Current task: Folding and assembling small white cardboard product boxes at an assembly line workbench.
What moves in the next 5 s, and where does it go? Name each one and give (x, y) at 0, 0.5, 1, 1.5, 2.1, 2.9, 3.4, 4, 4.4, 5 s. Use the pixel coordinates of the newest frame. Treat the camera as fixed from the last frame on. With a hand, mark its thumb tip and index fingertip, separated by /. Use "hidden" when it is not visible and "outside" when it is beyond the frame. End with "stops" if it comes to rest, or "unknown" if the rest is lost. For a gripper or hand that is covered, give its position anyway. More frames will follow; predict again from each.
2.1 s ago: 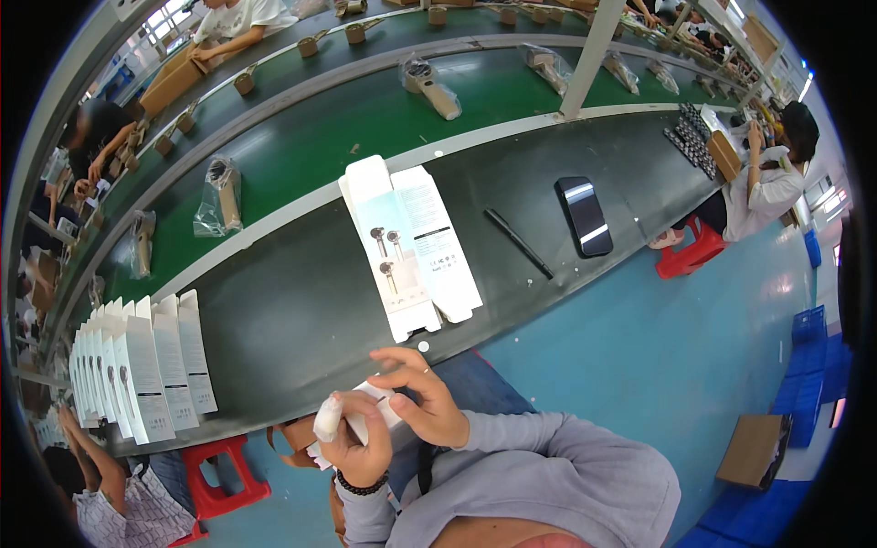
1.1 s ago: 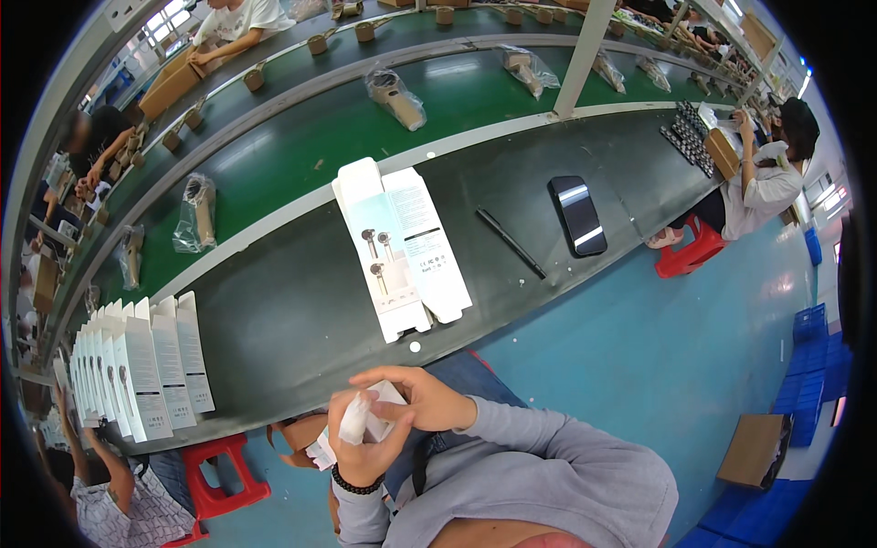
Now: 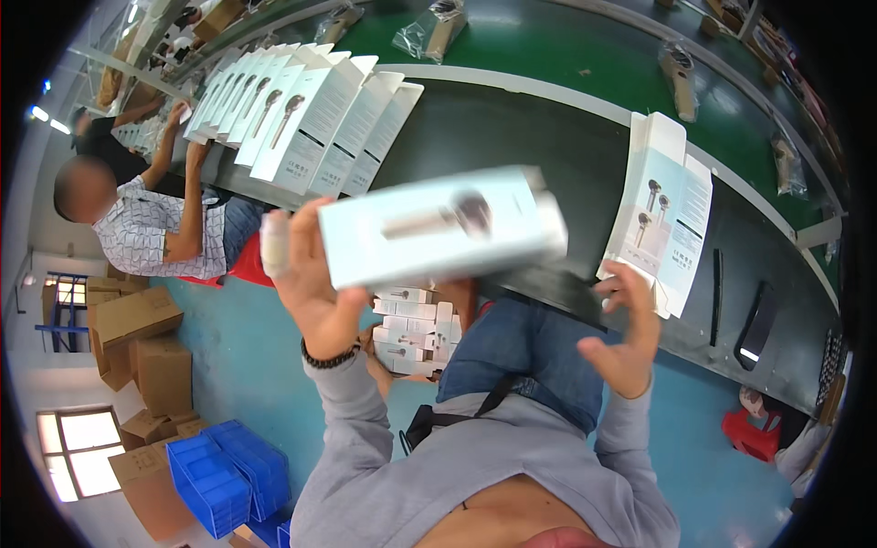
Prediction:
white and pale blue product box: (438, 227) (388, 162) stops
white and pale blue product box: (665, 219) (665, 219) (691, 219) (546, 301) (591, 306) (644, 360) (681, 366) (710, 390) (708, 383) (672, 390)
left hand: (365, 290)/(281, 205) (364, 194)/(286, 209) (336, 172)/(273, 180) (517, 354)/(579, 288) (569, 373)/(574, 311) (608, 429)/(640, 318) (649, 369)/(667, 324) (669, 399)/(710, 364) (667, 423)/(729, 371) (629, 423)/(660, 326)
right hand: (563, 347)/(608, 266) (626, 302)/(632, 264) (682, 310)/(690, 293) (629, 315)/(617, 305) (596, 332)/(586, 297) (600, 385)/(628, 299) (652, 368)/(664, 316) (666, 371)/(667, 354) (657, 364)/(665, 333) (615, 413)/(643, 333)

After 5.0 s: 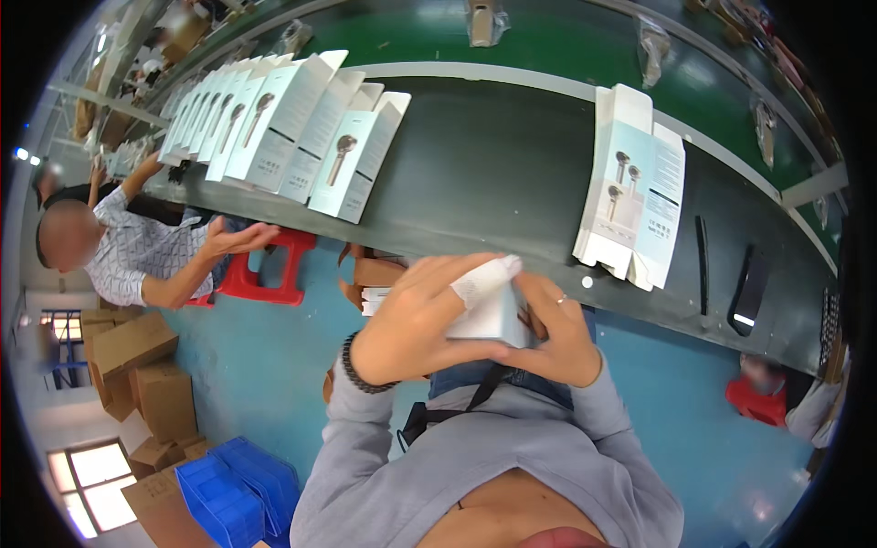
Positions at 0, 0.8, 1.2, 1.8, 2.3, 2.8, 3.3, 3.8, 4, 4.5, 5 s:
white and pale blue product box: (482, 310) (332, 129) (339, 104) (330, 117) (320, 125) (322, 136) stops
white and pale blue product box: (636, 189) (636, 189) (636, 189) (636, 189) (643, 183) (550, 228) (541, 288) (520, 290) (555, 253) (542, 283) (538, 287)
left hand: (494, 362)/(489, 249) (335, 172)/(294, 162) (366, 139)/(323, 120) (383, 139)/(345, 117) (357, 162)/(344, 139) (538, 296)/(590, 263) (515, 286)/(547, 249) (506, 355)/(548, 225) (564, 317)/(512, 208) (550, 330)/(559, 265) (533, 296)/(534, 253)
right hand: (494, 356)/(512, 268) (603, 272)/(598, 230) (603, 265)/(602, 235) (610, 256)/(609, 241) (626, 255)/(624, 247) (695, 285)/(676, 283) (624, 289)/(629, 257) (548, 315)/(541, 264) (580, 321)/(590, 234) (533, 324)/(567, 247) (574, 290)/(562, 256)

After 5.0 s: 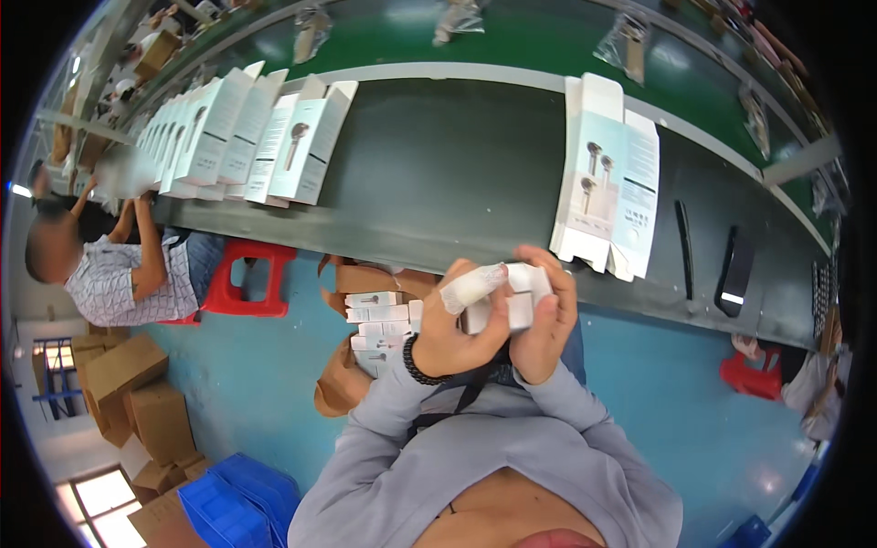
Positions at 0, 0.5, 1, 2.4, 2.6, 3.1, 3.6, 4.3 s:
white and pale blue product box: (504, 299) (484, 306) (474, 305) (262, 142) stops
white and pale blue product box: (610, 178) (610, 178) (610, 178) (617, 173) (592, 187) (516, 305) (554, 291) (543, 311)
left hand: (500, 309)/(494, 264) (530, 345)/(513, 277) (523, 340)/(506, 281) (310, 193)/(237, 187) (473, 283)/(419, 221) (475, 297)/(491, 245) (536, 373)/(512, 276) (530, 319)/(498, 238)
right hand: (546, 300)/(531, 263) (500, 294)/(503, 248) (487, 299)/(493, 253) (586, 265)/(579, 234) (613, 294)/(619, 273) (604, 314)/(624, 252) (533, 339)/(572, 238) (572, 313)/(570, 265)

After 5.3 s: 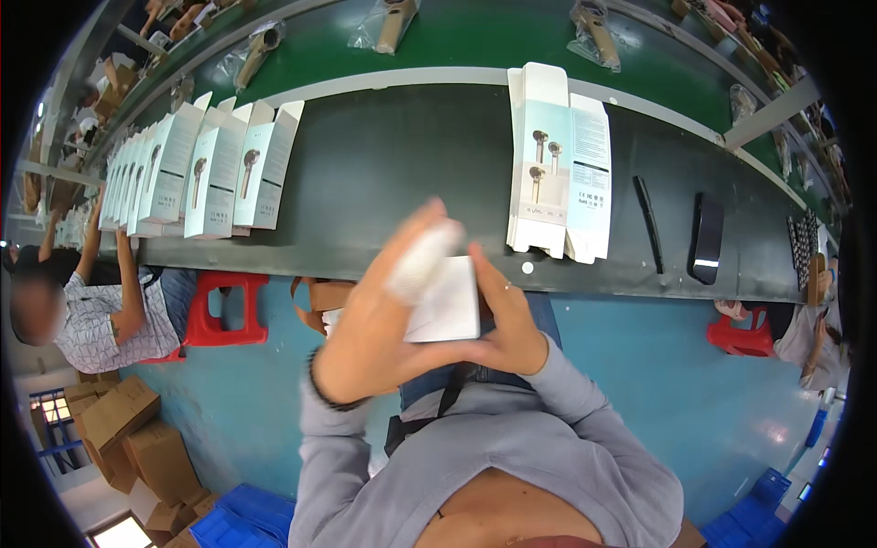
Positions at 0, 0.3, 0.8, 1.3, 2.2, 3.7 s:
white and pale blue product box: (438, 299) (342, 88) (405, 15) (380, 13) stops
white and pale blue product box: (560, 164) (560, 164) (570, 155) (569, 171) (454, 293) (458, 306)
left hand: (471, 355)/(421, 221) (248, 138)/(179, 105) (423, 31)/(350, 25) (505, 292)/(534, 183) (445, 372)/(450, 253) (475, 305)/(470, 263)
right hand: (441, 357)/(466, 246) (526, 275)/(533, 206) (520, 265)/(520, 227) (627, 276)/(637, 265) (472, 304)/(471, 265) (504, 305)/(479, 260)

